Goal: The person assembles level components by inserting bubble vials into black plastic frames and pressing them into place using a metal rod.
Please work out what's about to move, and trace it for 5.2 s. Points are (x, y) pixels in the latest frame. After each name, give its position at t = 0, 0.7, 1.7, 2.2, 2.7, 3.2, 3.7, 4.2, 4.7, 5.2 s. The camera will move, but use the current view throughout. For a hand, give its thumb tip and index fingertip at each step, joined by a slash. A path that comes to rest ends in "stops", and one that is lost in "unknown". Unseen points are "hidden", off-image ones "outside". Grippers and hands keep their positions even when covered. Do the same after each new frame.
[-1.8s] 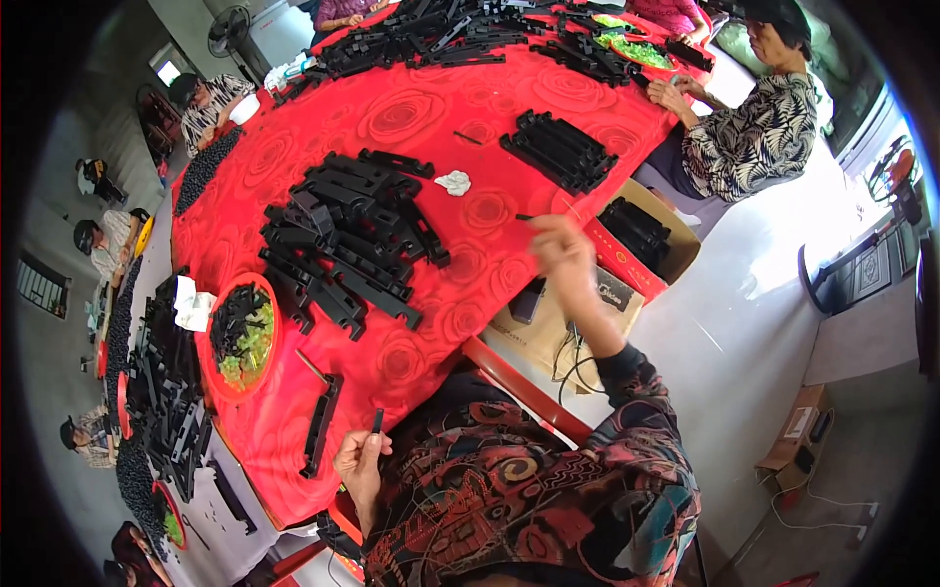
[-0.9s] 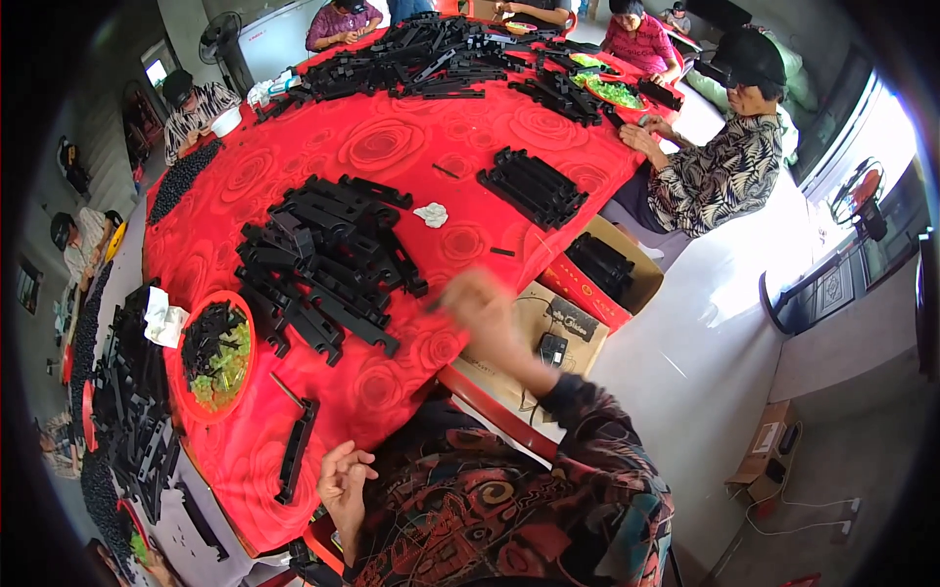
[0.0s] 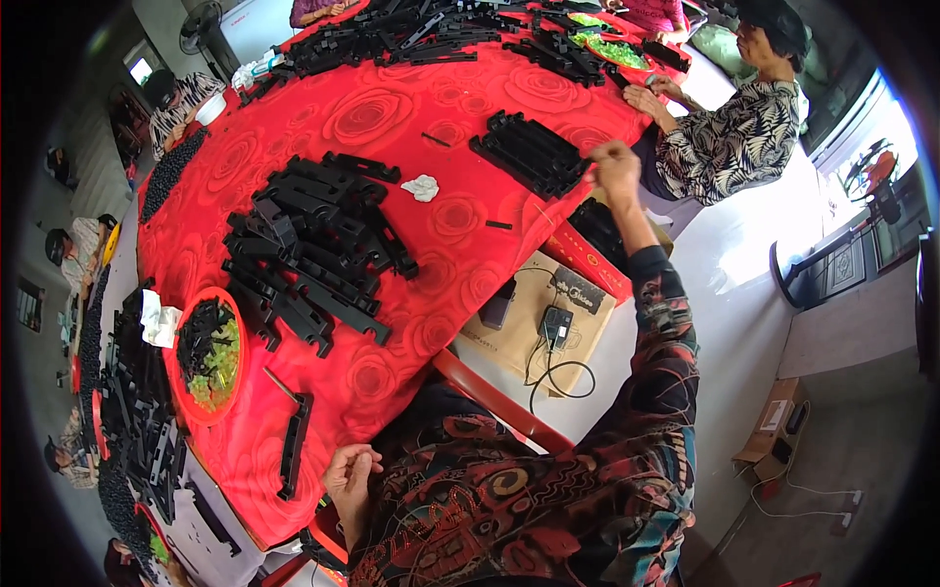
small black plastic strip: (586, 161) (473, 242) (337, 368) (323, 463) (348, 449) (309, 414) (307, 431) (310, 440) (313, 442) hidden
left hand: (364, 453)/(367, 447) (364, 455)/(368, 450) (366, 456)/(369, 451) (327, 471)/(332, 465) (349, 462)/(350, 455) (304, 472)/(280, 467) (318, 472)/(296, 467) (319, 474)/(297, 469) (314, 470)/(298, 473) (315, 448)/(300, 453)
right hand: (594, 148)/(592, 151) (484, 227)/(482, 227) (336, 351)/(336, 350) (316, 453)/(319, 452) (342, 432)/(347, 430) (307, 402)/(310, 398) (305, 419)/(307, 414) (312, 430)/(312, 425) (314, 432)/(317, 427) (313, 439)/(313, 431)

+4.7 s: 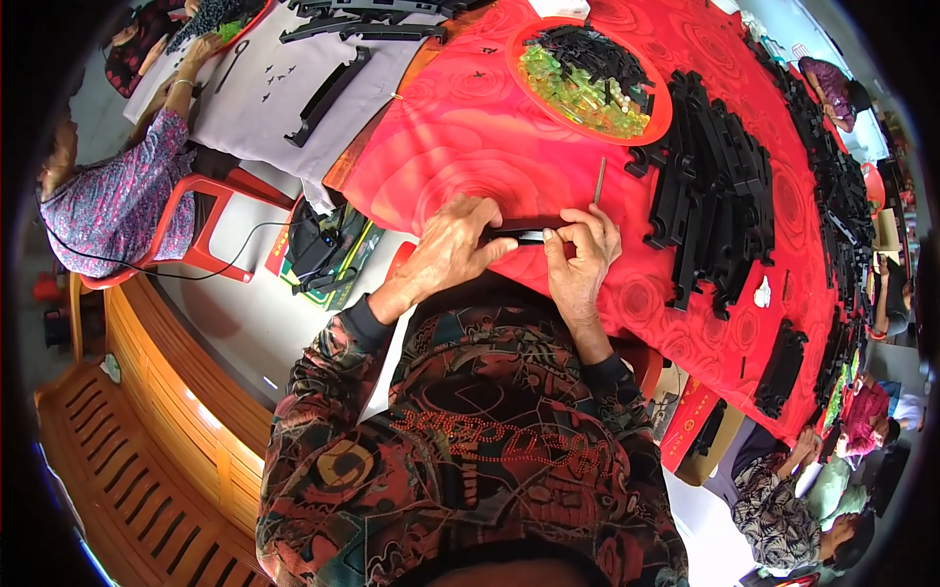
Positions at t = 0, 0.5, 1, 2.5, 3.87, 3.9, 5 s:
long black plastic frame: (519, 233) (526, 227) (522, 221) (543, 238) (546, 229) (553, 229) (590, 235)
left hand: (504, 247)/(490, 224) (519, 234)/(500, 212) (506, 230)/(492, 215) (517, 245)/(516, 240) (533, 237)/(523, 231) (545, 238)/(532, 228) (570, 248)/(552, 255)
right hand: (547, 235)/(558, 240) (538, 235)/(550, 235) (535, 235)/(547, 232) (553, 250)/(560, 249) (555, 240)/(569, 240) (565, 239)/(577, 242) (615, 240)/(650, 195)

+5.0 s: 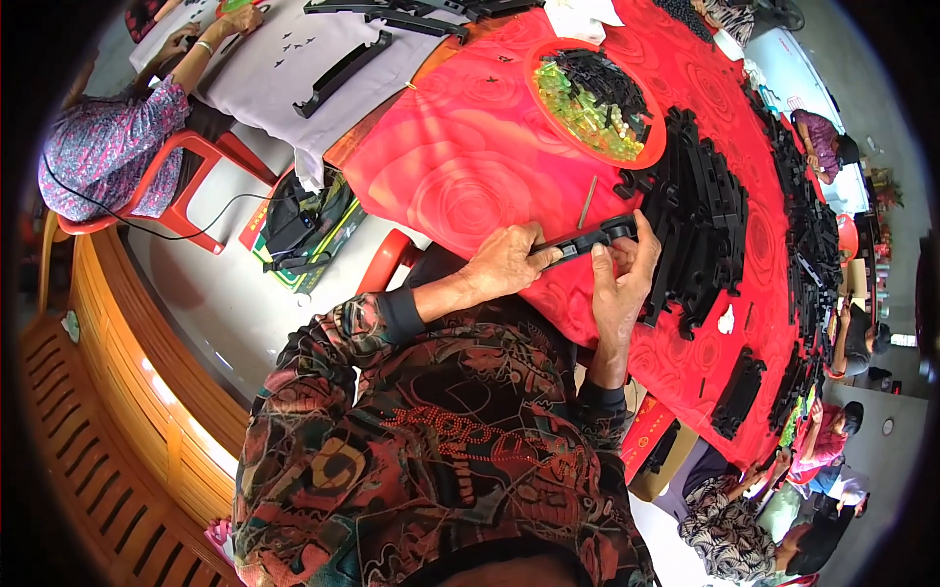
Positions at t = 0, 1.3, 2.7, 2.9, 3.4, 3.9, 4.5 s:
long black plastic frame: (573, 245) (504, 222) (511, 216) (513, 214) (505, 238) stops
thin metal rod: (586, 203) (586, 203) (613, 232) (608, 237) (569, 243) (538, 231) (533, 231)
left hand: (554, 254)/(535, 259) (487, 219)/(492, 207) (474, 289)/(488, 277) (500, 284)/(512, 247) (453, 273)/(470, 243) (476, 263)/(501, 240) (476, 263)/(495, 239)
right hand: (598, 251)/(636, 214) (594, 200)/(605, 208) (612, 243)/(610, 239) (607, 252)/(607, 245) (580, 253)/(583, 240) (547, 236)/(555, 229) (542, 232)/(549, 221)

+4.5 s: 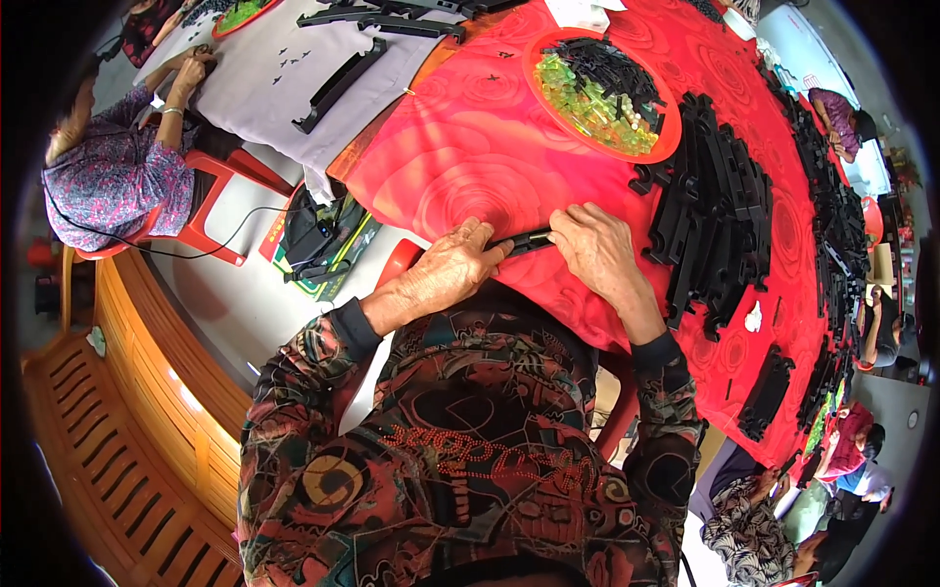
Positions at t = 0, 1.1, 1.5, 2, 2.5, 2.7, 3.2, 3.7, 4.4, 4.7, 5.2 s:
long black plastic frame: (521, 242) (526, 248) (539, 228) (530, 190) (521, 251) (527, 259) (526, 259) (534, 263) stops
thin metal rod: (543, 236) (589, 228) (564, 270) (568, 267) (574, 304) (590, 282) (553, 268) (549, 272) (550, 270) stops
left hand: (488, 271)/(506, 246) (488, 264)/(502, 245) (498, 208)/(510, 195) (543, 208)/(517, 191) (502, 244)/(490, 236) (508, 251)/(502, 236) (477, 275)/(510, 260) (480, 274)/(520, 266) (479, 273)/(525, 264) stops
right hand: (555, 236)/(561, 225) (579, 248)/(593, 218) (556, 267)/(577, 262) (556, 243)/(575, 243) (572, 307)/(583, 297) (596, 290)/(603, 284) (563, 274)/(576, 271) (559, 278)/(572, 275) (562, 275)/(572, 271) (559, 268)/(571, 266) (556, 263)/(566, 260)

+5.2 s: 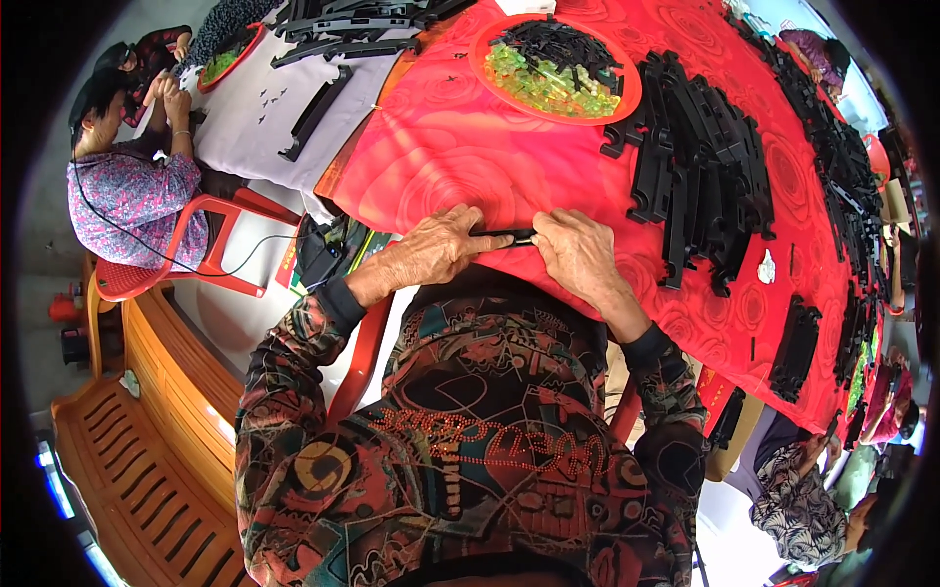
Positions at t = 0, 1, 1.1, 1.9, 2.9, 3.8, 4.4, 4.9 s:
long black plastic frame: (510, 235) (511, 234) (512, 234) (350, 120) (329, 102) (329, 111) stops
thin metal rod: (526, 241) (524, 238) (525, 237) (581, 236) hidden (590, 217) (621, 202) (590, 73)
long black plastic frame: hidden hidden hidden hidden (727, 254) (544, 196) (520, 211) (522, 212)
left hand: (470, 256)/(510, 238) (467, 255)/(517, 236) (467, 254)/(517, 236) (343, 151)/(338, 139) (314, 124)/(305, 108) (437, 190)/(432, 169) (479, 216)/(482, 185) (484, 220)/(484, 189)
right hand: (539, 238)/(548, 233) (538, 236)/(546, 231) (537, 236)/(546, 231) (586, 246)/(586, 237) (714, 264)/(736, 274) (581, 236)/(588, 212) (606, 198)/(612, 187) (589, 79)/(593, 80)

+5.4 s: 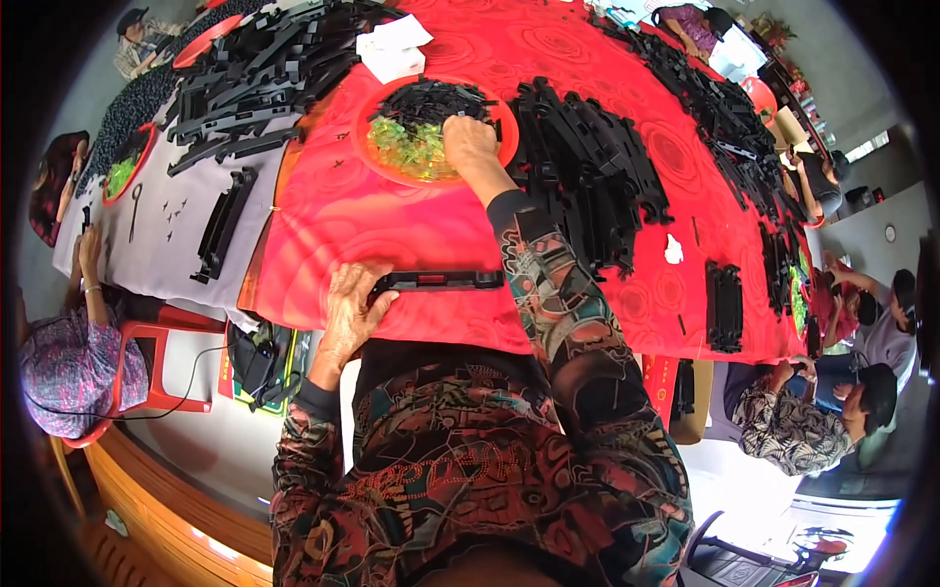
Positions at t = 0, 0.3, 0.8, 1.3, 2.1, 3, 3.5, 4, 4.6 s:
thin metal rod: (461, 116) (465, 111) (474, 102) (492, 224) (443, 144) (434, 242) (520, 283) (487, 307) (477, 299)
long black plastic frame: (433, 280) (440, 281) (438, 282) (439, 282) (440, 281) (416, 279) (460, 285) (450, 299) (447, 294)
yellow-green bubble vial: hidden hidden hidden hidden hidden (414, 247) (484, 274) (454, 297) (446, 293)
left hand: (396, 295)/(388, 269) (400, 294)/(393, 269) (402, 298)/(394, 273) (401, 300)/(395, 274) (406, 298)/(397, 272) (394, 296)/(386, 261) (413, 315)/(422, 301) (414, 325)/(418, 313) (428, 318)/(428, 298)
right hand: (454, 131)/(453, 135) (460, 133)/(462, 136) (471, 109)/(480, 110) (485, 232)/(486, 228) (454, 142)/(456, 140) (432, 244)/(435, 236) (497, 275)/(504, 268) (469, 299)/(477, 293) (458, 294)/(466, 291)

